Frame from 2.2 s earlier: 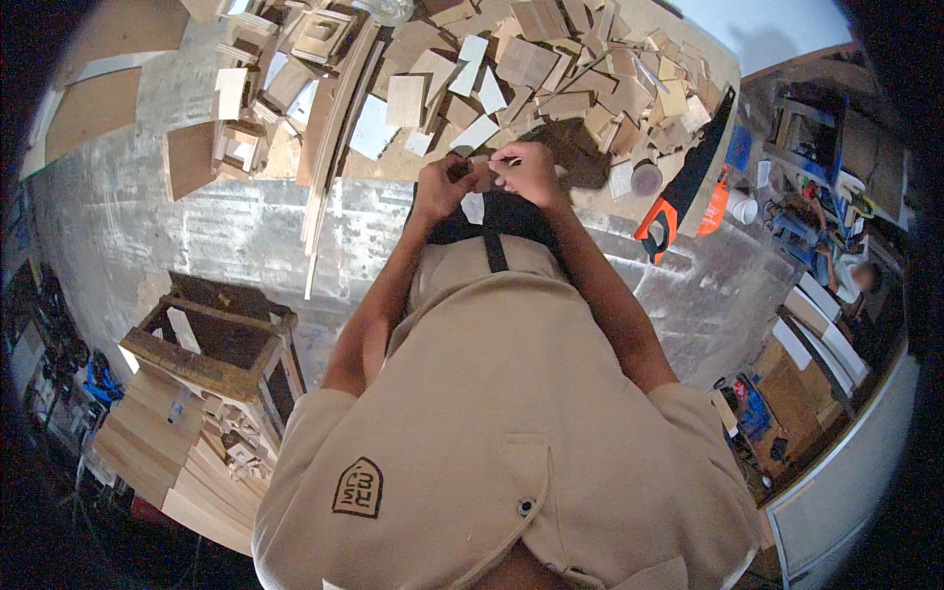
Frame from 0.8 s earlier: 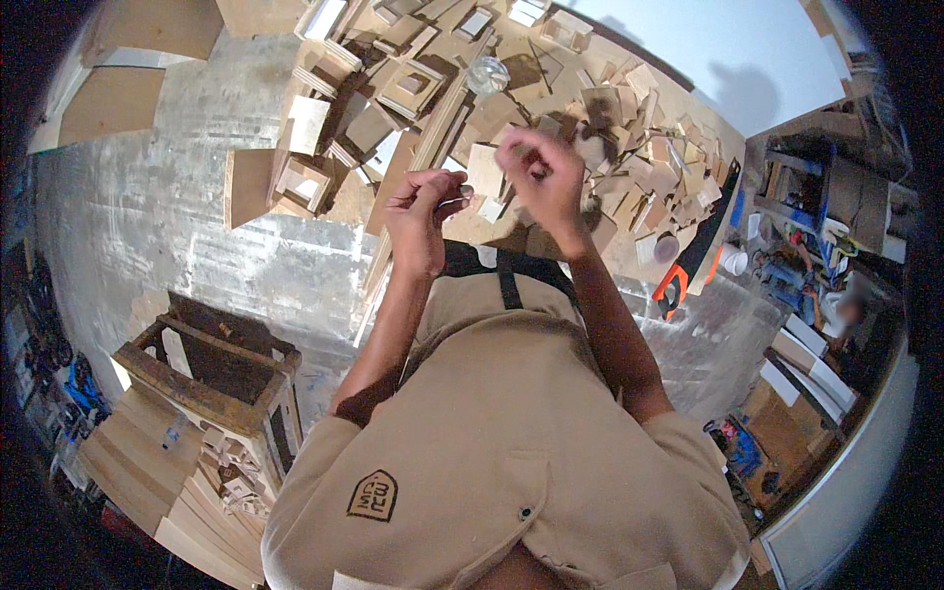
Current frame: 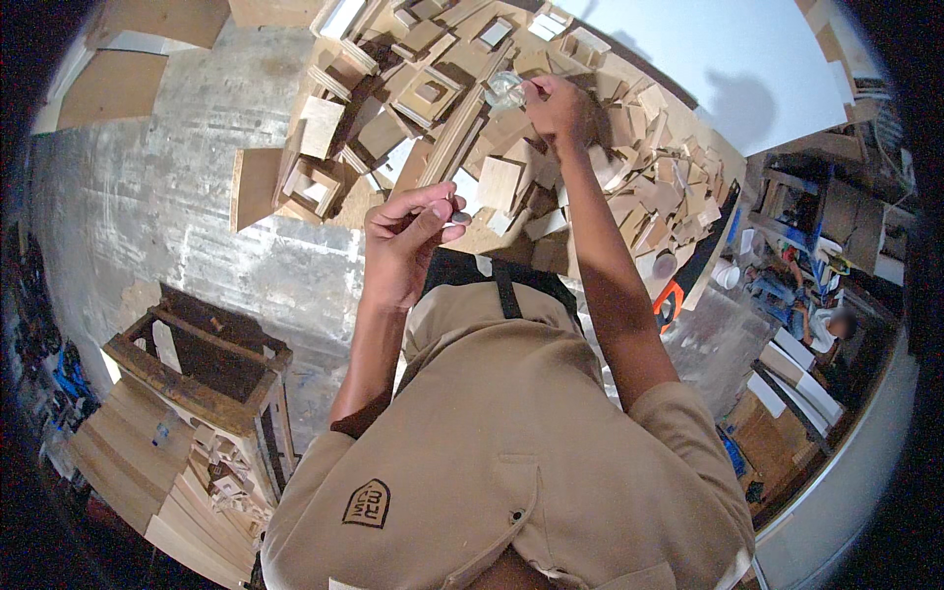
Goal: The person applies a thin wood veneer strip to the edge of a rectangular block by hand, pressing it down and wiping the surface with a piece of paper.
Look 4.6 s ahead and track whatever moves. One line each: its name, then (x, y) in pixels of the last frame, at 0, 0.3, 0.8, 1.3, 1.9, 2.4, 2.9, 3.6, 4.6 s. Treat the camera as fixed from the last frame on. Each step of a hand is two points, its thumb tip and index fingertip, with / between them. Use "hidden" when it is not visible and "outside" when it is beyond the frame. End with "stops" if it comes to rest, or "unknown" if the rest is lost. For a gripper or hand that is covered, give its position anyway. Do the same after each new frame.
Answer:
short wood veneer strip: (457, 215) (460, 208) (520, 217) (546, 262) (569, 275) (589, 274) (596, 282) (610, 285) (612, 300)
flat wooden glue applicator stick: (516, 88) (530, 85) (609, 190) (606, 243) (620, 260) (649, 276) (655, 293) (655, 286) (650, 293)
left hand: (440, 208)/(446, 187) (444, 198)/(451, 179) (497, 204)/(506, 180) (528, 253)/(541, 226) (560, 269)/(572, 249) (583, 262)/(590, 245) (590, 269)/(604, 256) (597, 277)/(612, 265) (602, 294)/(617, 282)
right hand: (523, 84)/(532, 84) (553, 86)/(551, 85) (655, 189)/(643, 176) (661, 236)/(654, 221) (669, 256)/(674, 244) (670, 288)/(696, 270) (678, 304)/(704, 293) (694, 273)/(693, 271) (690, 269)/(681, 290)

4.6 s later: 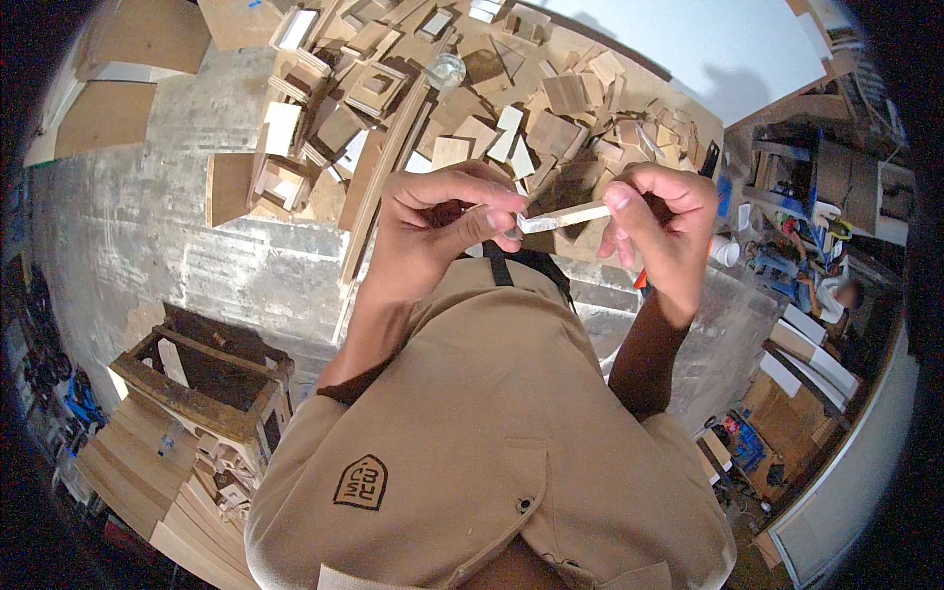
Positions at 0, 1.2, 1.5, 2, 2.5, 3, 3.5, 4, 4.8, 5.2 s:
short wood veneer strip: (516, 224) (533, 218) (533, 217) (526, 210) (530, 219) (516, 218) (426, 229) (423, 220) (542, 218) (552, 230)
flat wooden glue applicator stick: (568, 217) (582, 222) (583, 213) (575, 212) (581, 228) (593, 191) (484, 71) (457, 75) hidden hidden
left hand: (505, 219)/(518, 204) (522, 212)/(518, 154) (524, 212)/(516, 155) (513, 205)/(499, 144) (514, 213)/(503, 154) (502, 215)/(488, 161) (410, 225)/(396, 187) (403, 212)/(399, 165) (533, 220)/(520, 182) (492, 249)/(481, 229)
right hand: (607, 182)/(608, 212) (619, 196)/(620, 218) (623, 190)/(624, 213) (614, 194)/(622, 219) (624, 198)/(618, 235) (639, 166)/(617, 212) (498, 67)/(507, 62) (472, 76)/(479, 60) (551, 223)/(561, 211) (557, 227)/(561, 224)

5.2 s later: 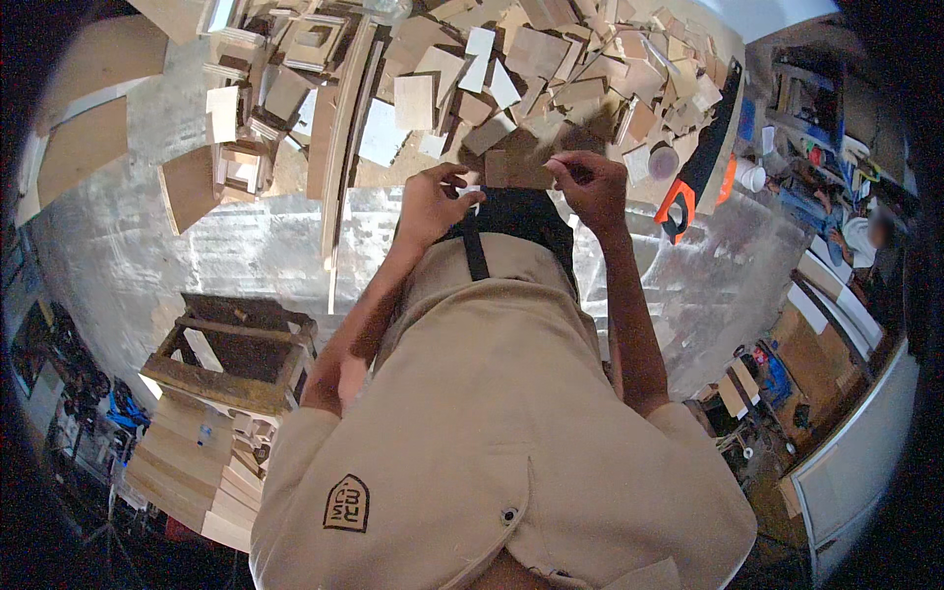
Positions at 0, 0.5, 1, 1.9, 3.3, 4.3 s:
short wood veneer strip: (547, 167) (549, 169) (589, 178) (743, 217) (790, 243) (764, 224)
small rectangular wooden block: (497, 167) (496, 164) (535, 177) (726, 199) (752, 219) (747, 216)
left hand: (480, 194)/(466, 173) (508, 180)/(486, 160) (555, 200)/(545, 169) (746, 267)/(736, 194) (762, 289)/(766, 210) (758, 278)/(750, 227)
right hand: (553, 163)/(558, 159) (556, 165)/(557, 163) (602, 176)/(598, 171) (757, 207)/(760, 208) (786, 258)/(818, 248) (780, 230)/(795, 205)

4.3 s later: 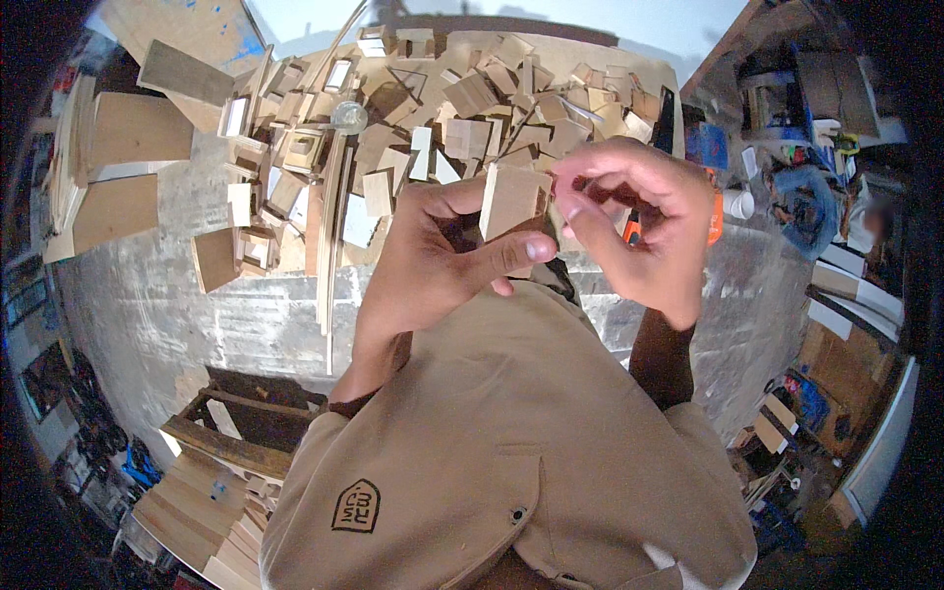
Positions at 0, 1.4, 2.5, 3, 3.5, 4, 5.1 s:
short wood veneer strip: (541, 201) (533, 210) (545, 215) (550, 218) (528, 201) hidden hidden
small rectangular wooden block: (515, 201) (503, 205) (517, 212) (523, 221) (515, 204) (478, 241) (462, 241)
left hand: (549, 244)/(548, 211) (523, 232)/(521, 209) (527, 246)/(526, 220) (542, 256)/(529, 224) (515, 240)/(509, 211) (484, 258)/(475, 249) (461, 255)/(449, 252)
right hand: (565, 199)/(561, 171) (526, 215)/(522, 198) (551, 210)/(530, 190) (545, 219)/(531, 185) (573, 199)/(556, 174) (584, 212)/(583, 217) (637, 221)/(640, 216)

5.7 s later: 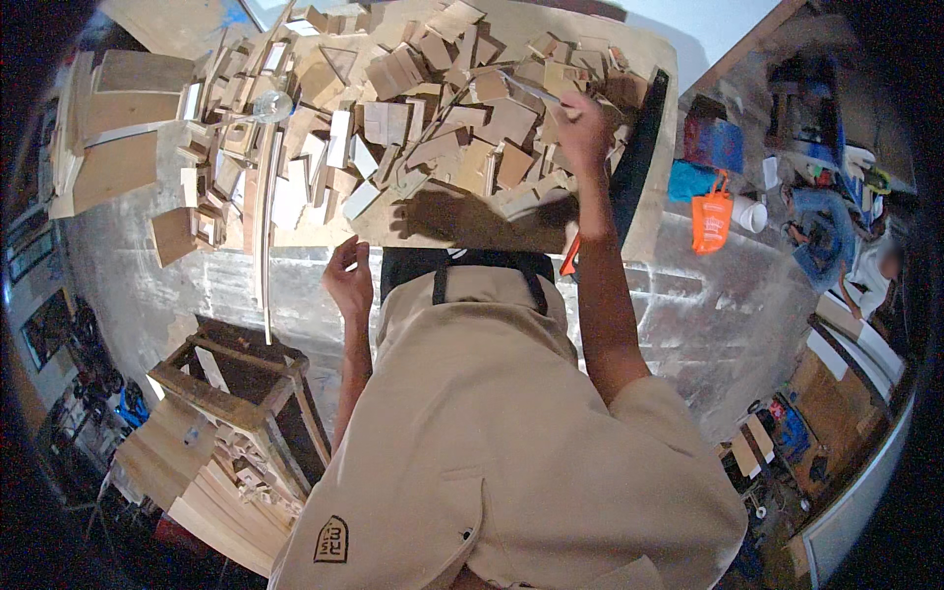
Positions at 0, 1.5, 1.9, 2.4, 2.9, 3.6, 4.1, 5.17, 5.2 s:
long thin wood strip: (534, 90) (540, 207) (497, 253) (505, 225) (484, 209) (473, 234) (481, 249) (457, 109) (458, 111)
tiny wood sliver: hidden hidden hidden hidden hidden hidden (485, 263) (496, 242) (495, 241)
left hand: (364, 244)/(357, 239) (527, 239)/(533, 212) (512, 255)/(520, 238) (495, 243)/(508, 224) (477, 224)/(487, 211) (454, 252)/(465, 244) (464, 266)/(469, 258) (465, 114)/(472, 103) (465, 112)/(472, 101)
right hand: (552, 108)/(565, 96) (548, 214)/(554, 182) (546, 253)/(549, 236) (541, 231)/(537, 230) (523, 212)/(511, 219) (494, 246)/(493, 262) (492, 254)/(481, 267) (504, 250)/(496, 225) (502, 252)/(495, 226)

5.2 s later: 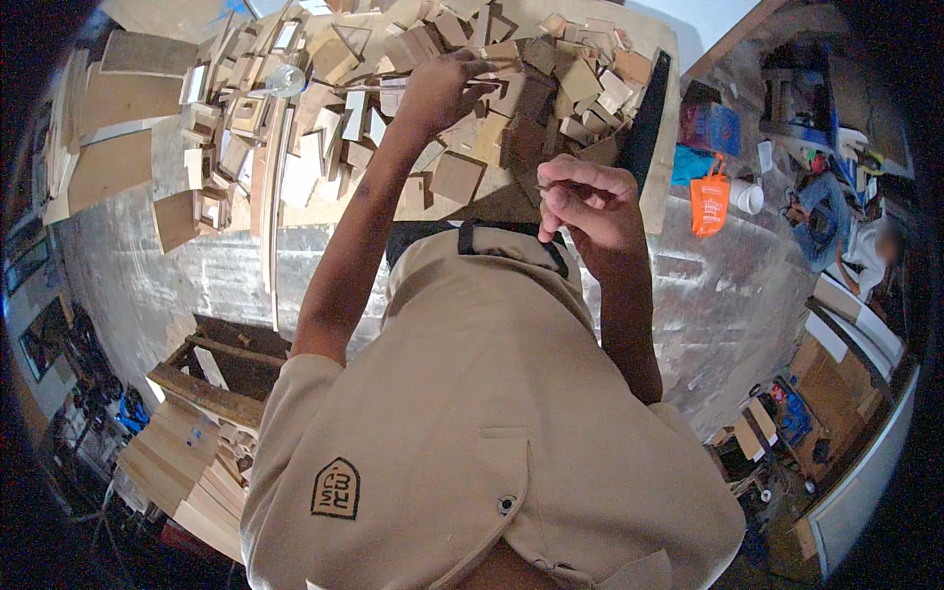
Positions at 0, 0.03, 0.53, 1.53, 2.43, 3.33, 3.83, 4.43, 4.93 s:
long thin wood strip: (475, 83) (476, 84) (442, 105) (442, 105) (442, 105) hidden hidden hidden hidden
tiny wood sliver: (540, 187) (539, 186) (502, 186) (453, 197) (442, 160) (415, 183) (417, 189) (418, 180) (442, 169)
left hand: (489, 83)/(495, 73) (489, 81)/(495, 71) (490, 198)/(492, 186) (374, 196)/(368, 185) (404, 194)/(406, 193) (413, 195)/(415, 191) (411, 200)/(410, 198) (414, 187)/(410, 184) (416, 188)/(412, 181)
right hand: (548, 195)/(539, 172) (546, 196)/(538, 172) (517, 197)/(516, 173) (459, 194)/(464, 186) (442, 160)/(442, 153) (422, 178)/(422, 173) (422, 174)/(426, 173) (421, 174)/(424, 171) (447, 167)/(450, 161)

